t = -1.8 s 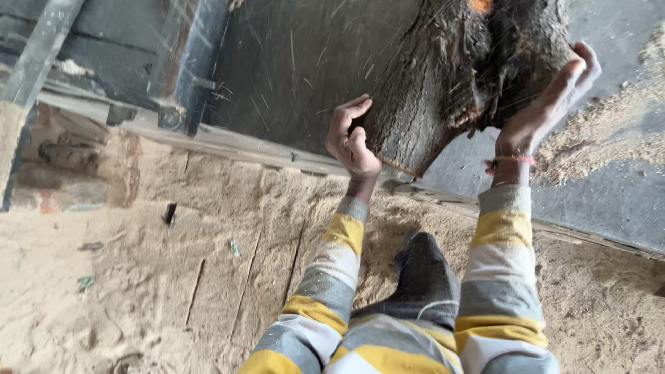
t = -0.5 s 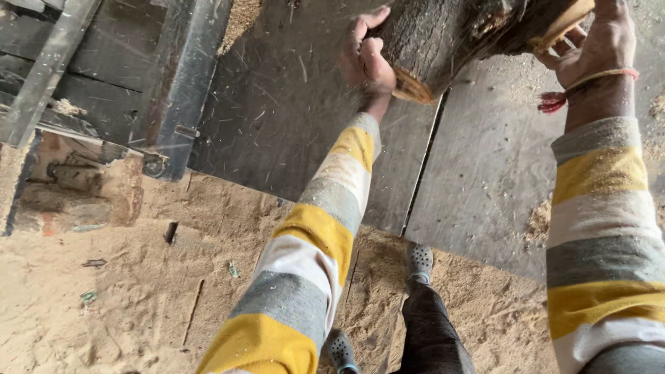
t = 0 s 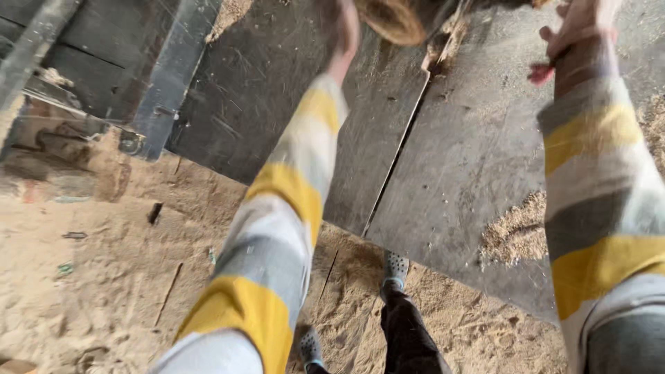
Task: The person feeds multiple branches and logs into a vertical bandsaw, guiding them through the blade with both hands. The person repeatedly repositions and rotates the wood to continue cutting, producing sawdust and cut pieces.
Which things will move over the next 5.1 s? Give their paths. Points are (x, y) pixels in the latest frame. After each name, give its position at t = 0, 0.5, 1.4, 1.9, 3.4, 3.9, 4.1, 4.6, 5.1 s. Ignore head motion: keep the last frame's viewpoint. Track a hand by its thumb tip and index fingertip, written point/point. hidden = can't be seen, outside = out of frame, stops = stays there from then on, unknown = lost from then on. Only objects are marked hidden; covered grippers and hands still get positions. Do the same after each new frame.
thick dark rough-barked log: (436, 12) (580, 18) (580, 18) (488, 232) (351, 219) (362, 174) (364, 166) (387, 137) (397, 158)
left hand: (335, 18)/(330, 4) (355, 191)/(330, 166) (431, 215)/(414, 191) (417, 291)/(410, 281) (382, 297)/(391, 302) (375, 260)/(386, 262) (345, 236)/(346, 227) (373, 263)/(351, 189) (361, 220)/(354, 179)
right hand: (560, 28)/(545, 32) (498, 213)/(494, 206) outside/(627, 155) (509, 271)/(485, 247) (328, 323)/(366, 277) (334, 276)/(371, 234) (361, 273)/(401, 236) (405, 220)/(431, 186) (424, 174)/(455, 157)

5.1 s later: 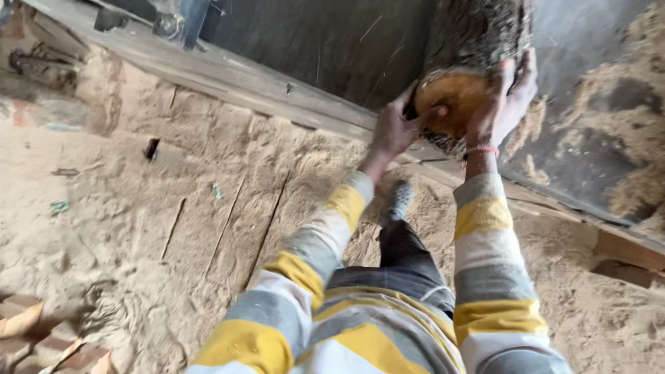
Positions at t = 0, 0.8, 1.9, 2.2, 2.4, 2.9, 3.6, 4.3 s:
thick dark rough-barked log: (473, 57) (502, 31) hidden hidden hidden hidden hidden hidden
slimmer curved rough-barked log: hidden hidden outside (553, 83) (497, 102) (397, 152) (411, 114) (454, 40)
left hand: (444, 111)/(426, 80) (446, 75)/(421, 49) (469, 116)/(445, 93) (472, 178)/(458, 146) (389, 187)/(397, 177) (279, 266)/(300, 249) (317, 208)/(328, 175) (378, 78)/(389, 73)
right hand: (509, 65)/(533, 54) (523, 31)/(531, 20) (664, 78)/outside (493, 121)/(588, 102) (437, 143)/(516, 131) (333, 232)/(400, 200) (377, 177)/(426, 145) (418, 137)/(469, 83)

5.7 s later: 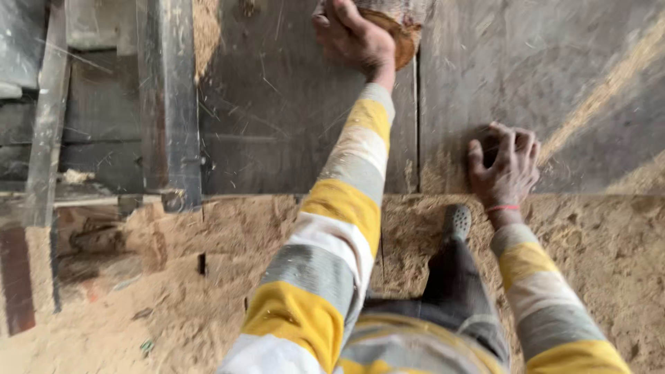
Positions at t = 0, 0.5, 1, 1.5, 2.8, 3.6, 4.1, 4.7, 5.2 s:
slimmer curved rough-barked log: (390, 26) (394, 2) outside outside hidden hidden hidden hidden hidden
thin pale branch with orange knots: hidden hidden hidden outside (472, 149) (348, 197) (306, 177) (310, 128) (344, 158)
thin crooked branch with stub: hidden hidden hidden outside (468, 214) (350, 278) (292, 268) (270, 247) (372, 261)
left hand: outside (317, 36)/(309, 19) (472, 163)/(459, 147) (531, 184)/(507, 150) (423, 312)/(436, 296) (324, 350)/(317, 318) (272, 317)/(262, 290) (334, 244)/(322, 225) (373, 265)/(366, 250)
right hand: (475, 146)/(495, 129) (468, 149)/(486, 133) (559, 160)/(566, 139) outside (425, 228)/(474, 203) (310, 280)/(311, 277) (267, 242)/(265, 242) (285, 186)/(297, 182) (407, 274)/(389, 278)

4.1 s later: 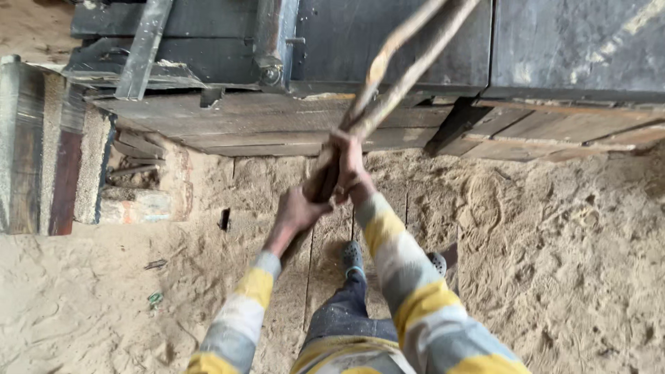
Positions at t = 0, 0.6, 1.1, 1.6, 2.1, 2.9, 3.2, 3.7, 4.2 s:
thin pale branch with orange knots: (374, 78) (378, 41) (403, 80) (414, 63) (415, 62) (449, 71) (503, 43) (501, 17) (505, 21)
thin crooked branch with stub: (379, 109) (371, 67) (455, 103) (579, 17) outside outside outside outside hidden
left hand: (332, 210)/(322, 189) (397, 140)/(384, 128) (433, 163)/(425, 154) (459, 141)/(446, 140) (461, 145)/(445, 143) (505, 146)/(511, 167) (520, 111)/(549, 116) (513, 62)/(543, 67) (514, 53)/(545, 64)
right hand: (333, 137)/(330, 141) (366, 61)/(371, 71) (465, 174)/(443, 189) (542, 161)/(536, 144) (555, 119)/(562, 83) (604, 10)/(613, 2) (554, 131)/(551, 102) (551, 72)/(553, 51) (557, 61)/(557, 47)

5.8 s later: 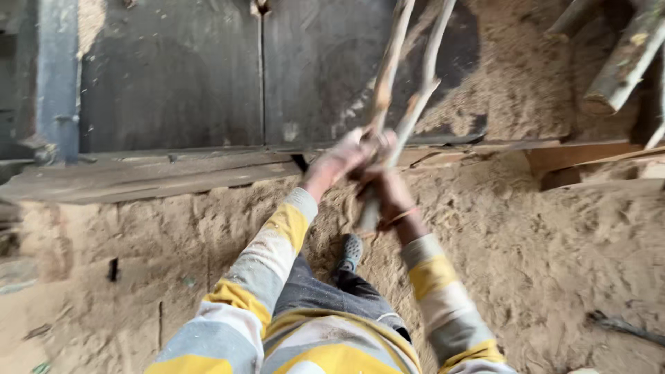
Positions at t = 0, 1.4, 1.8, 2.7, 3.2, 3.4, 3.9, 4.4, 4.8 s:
pair of slender grey branches: (400, 99) (260, 187) (272, 146) (284, 179) (220, 169) (211, 175) (188, 170) (184, 154) (186, 144)
left hand: (382, 146)/(358, 139) (221, 302)/(234, 266) (267, 207)/(263, 175) (213, 319)/(223, 287) (170, 301)/(165, 270) (155, 296)/(161, 275) (129, 294)/(137, 278) (138, 266)/(145, 256) (184, 237)/(190, 234)
right hand: (365, 176)/(362, 170) (245, 223)/(247, 227) (275, 148)/(270, 135) (242, 247)/(248, 247) (195, 218)/(201, 217) (190, 213)/(193, 212) (165, 210)/(167, 208) (177, 180)/(179, 179) (183, 168)/(190, 175)

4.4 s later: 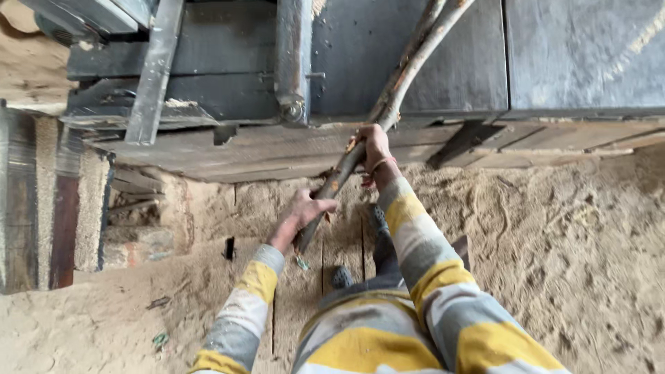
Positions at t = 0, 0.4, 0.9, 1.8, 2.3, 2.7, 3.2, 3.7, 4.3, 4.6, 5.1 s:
pair of slender grey branches: (390, 104) (407, 90) (411, 140) (446, 66) (451, 38) outside outside outside hidden hidden hidden
curved grey branch with green spots: hidden hidden hidden hidden hidden hidden hidden outside outside (610, 75) (570, 108)
left hand: (335, 204)/(330, 199) (385, 181)/(380, 182) (335, 274)/(324, 242) (374, 145)/(365, 138) (389, 108)/(376, 105) (414, 16)/(407, 14) (518, 115)/(515, 112) (537, 139)/(536, 138) (570, 125)/(541, 94) (545, 180)/(512, 156) (477, 244)/(454, 215)
right hand: (361, 133)/(360, 133) (395, 114)/(388, 126) (346, 221)/(343, 217) (379, 110)/(377, 112) (391, 81)/(388, 82) (443, 35)/(423, 51) outside outside (538, 131)/(530, 134) (513, 194)/(508, 184) (568, 135)/(535, 135)

